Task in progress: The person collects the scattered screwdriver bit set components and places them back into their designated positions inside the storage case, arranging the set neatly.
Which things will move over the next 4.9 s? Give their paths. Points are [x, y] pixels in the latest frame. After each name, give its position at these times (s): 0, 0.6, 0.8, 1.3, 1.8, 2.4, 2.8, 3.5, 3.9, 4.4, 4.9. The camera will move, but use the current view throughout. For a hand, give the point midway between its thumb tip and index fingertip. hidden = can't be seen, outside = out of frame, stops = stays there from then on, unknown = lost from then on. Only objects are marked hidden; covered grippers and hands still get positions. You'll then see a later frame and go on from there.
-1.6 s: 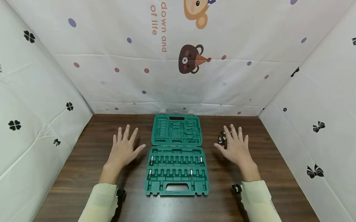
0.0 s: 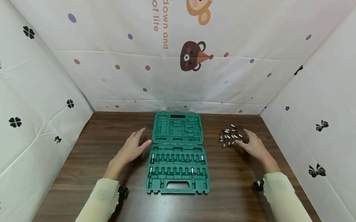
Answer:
silver screwdriver bit socket: hidden hidden hidden hidden hidden [241, 143] [241, 142] [240, 142] [234, 142] [222, 142] [208, 144]
left hand: [148, 135] [150, 139] [151, 142] [154, 146] stops
right hand: [243, 135] [245, 138] [246, 139] [245, 141] [244, 142] [245, 144] [246, 144] [242, 142] [235, 142] [224, 143] [209, 143]

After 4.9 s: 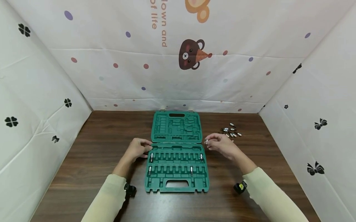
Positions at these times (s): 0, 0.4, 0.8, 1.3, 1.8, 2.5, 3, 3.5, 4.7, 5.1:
silver screwdriver bit socket: [207, 143] [199, 143] [188, 144] [176, 148] [166, 150] [160, 153] [157, 156] stops
right hand: [208, 142] [199, 142] [189, 143] [176, 146] [166, 150] [159, 154] [157, 156] [155, 155] [155, 154] [159, 155]

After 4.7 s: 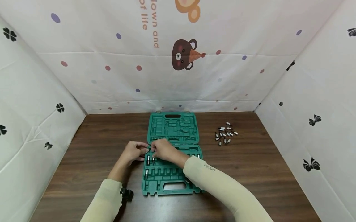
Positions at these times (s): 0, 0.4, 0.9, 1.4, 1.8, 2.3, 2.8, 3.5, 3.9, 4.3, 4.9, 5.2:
right hand: [152, 156] [155, 157] [163, 153] [178, 147] [191, 144] [215, 140] [231, 138] [232, 140] [232, 141] stops

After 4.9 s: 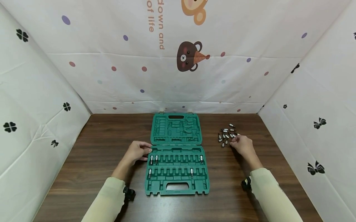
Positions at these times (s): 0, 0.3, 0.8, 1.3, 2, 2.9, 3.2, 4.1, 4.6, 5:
silver screwdriver bit socket: [231, 143] [231, 143] [227, 144] [216, 145] [196, 145] [173, 150] [169, 152] [162, 156] [161, 159] [161, 159]
right hand: [234, 144] [234, 144] [229, 143] [218, 143] [197, 143] [174, 150] [169, 153] [162, 158] stops

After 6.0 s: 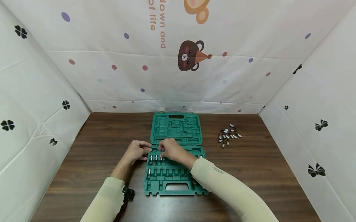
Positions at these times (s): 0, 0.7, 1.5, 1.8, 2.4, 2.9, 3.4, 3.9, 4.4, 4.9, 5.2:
right hand: [159, 156] [159, 155] [173, 147] [182, 142] [205, 133] [224, 130] [236, 130] [243, 131] [242, 133] [241, 136] [241, 137]

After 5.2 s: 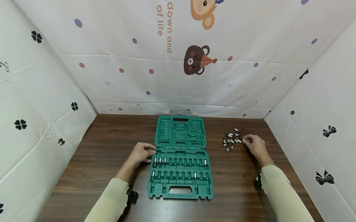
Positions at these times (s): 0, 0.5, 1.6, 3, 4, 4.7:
silver screwdriver bit socket: [244, 140] [245, 139] [238, 138] [208, 144] [185, 150] [174, 155]
right hand: [246, 141] [248, 139] [240, 139] [208, 145] [185, 151] [175, 157]

